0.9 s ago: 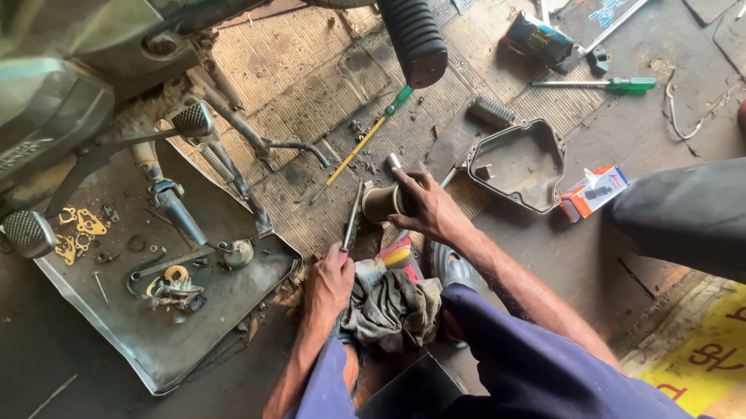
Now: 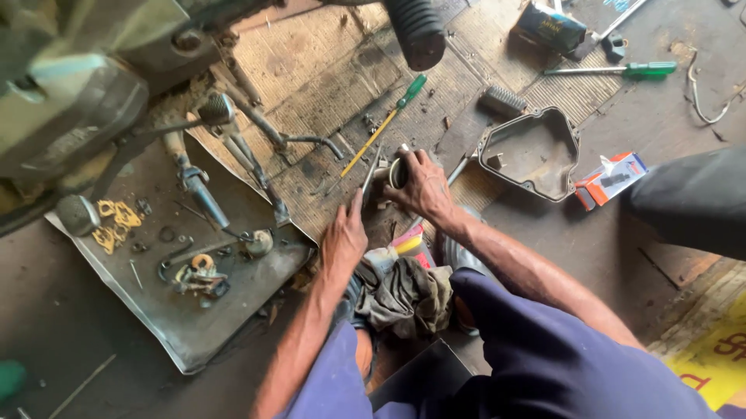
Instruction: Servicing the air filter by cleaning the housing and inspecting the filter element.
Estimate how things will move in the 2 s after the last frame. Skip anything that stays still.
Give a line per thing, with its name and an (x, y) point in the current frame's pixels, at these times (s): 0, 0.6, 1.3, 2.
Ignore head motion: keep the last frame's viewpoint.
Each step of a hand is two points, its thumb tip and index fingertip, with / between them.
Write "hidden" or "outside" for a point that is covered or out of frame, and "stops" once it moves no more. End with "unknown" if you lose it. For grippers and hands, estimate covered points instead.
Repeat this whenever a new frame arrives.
flat metal scraping tool: (368, 180) (371, 185) (363, 200) (359, 185)
left hand: (353, 226)/(355, 192) (358, 230)/(359, 200) (348, 249)/(348, 218) (351, 228)/(352, 193)

